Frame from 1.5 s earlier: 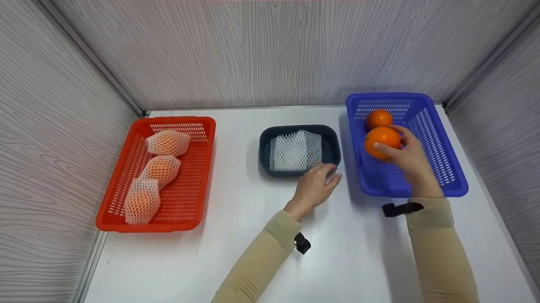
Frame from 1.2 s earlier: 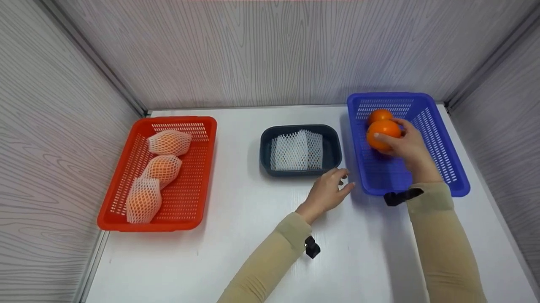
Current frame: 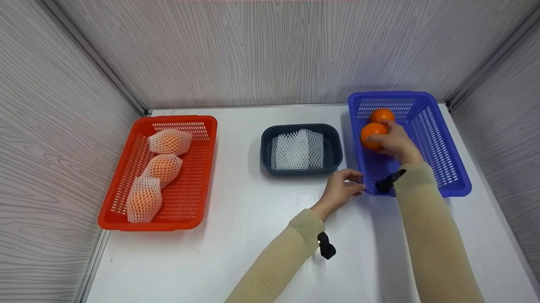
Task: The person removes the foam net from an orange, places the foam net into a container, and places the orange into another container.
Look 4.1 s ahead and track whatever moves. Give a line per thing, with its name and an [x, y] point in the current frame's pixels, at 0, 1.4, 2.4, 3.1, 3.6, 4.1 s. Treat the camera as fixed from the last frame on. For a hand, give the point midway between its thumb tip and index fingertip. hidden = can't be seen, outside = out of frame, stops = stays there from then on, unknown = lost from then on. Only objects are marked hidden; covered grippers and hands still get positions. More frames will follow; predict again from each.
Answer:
left hand: [361, 178] [361, 177] [349, 176] [278, 168] [239, 165] [201, 161]
right hand: [370, 126] [369, 130] [368, 121] [330, 144] [296, 162] [267, 177]

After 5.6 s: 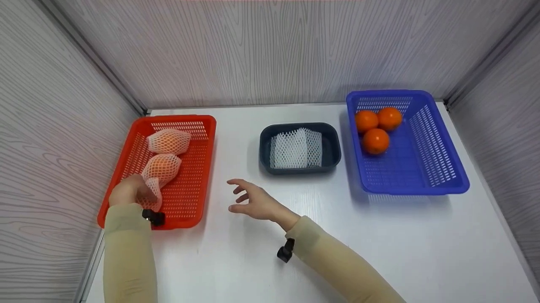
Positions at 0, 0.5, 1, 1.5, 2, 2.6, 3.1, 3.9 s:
orange: [147, 195] [148, 193] [159, 188] [172, 182] [186, 175] [224, 162] [254, 160] [288, 169]
white foam net: [152, 194] [153, 191] [164, 187] [176, 182] [189, 176] [226, 163] [255, 160] [288, 167]
right hand: [224, 191] [223, 192] [221, 192] [224, 187] [229, 175] [240, 161] [256, 151] [295, 160]

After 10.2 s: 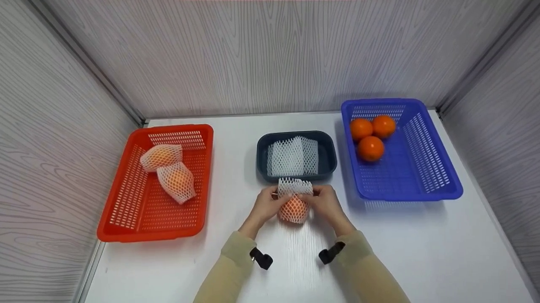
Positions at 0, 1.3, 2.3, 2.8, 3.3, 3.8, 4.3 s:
orange: [293, 209] [294, 209] [299, 206] [302, 206] stops
white foam net: [294, 199] [292, 199] [290, 194] [286, 189] [272, 178] [270, 164] [277, 156]
left hand: [287, 188] [288, 191] [280, 185] [275, 181] [261, 171] [260, 161] [262, 147]

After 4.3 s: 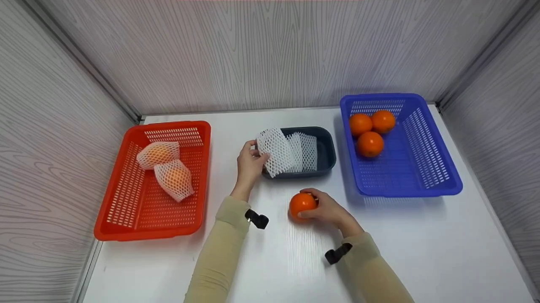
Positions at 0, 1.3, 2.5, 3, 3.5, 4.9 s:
orange: [303, 206] [303, 207] [331, 177] [365, 152] [388, 144] [407, 141]
left hand: [260, 144] [278, 158] [280, 158] [306, 165] [332, 175] [354, 192]
right hand: [295, 199] [296, 200] [325, 167] [361, 140] [383, 132] [406, 128]

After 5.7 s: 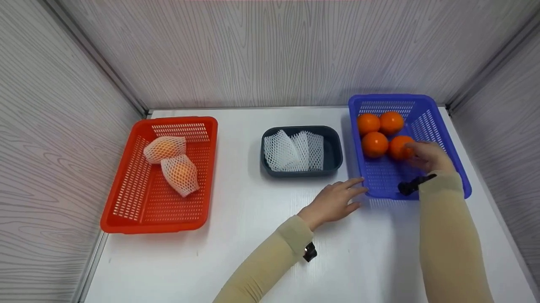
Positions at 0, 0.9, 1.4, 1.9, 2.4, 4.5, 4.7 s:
left hand: [360, 193] [352, 188] [320, 173] [288, 155] [241, 148] [173, 164] [174, 164]
right hand: [405, 139] [385, 128] [359, 137] [334, 145] [310, 156] [237, 190] [238, 189]

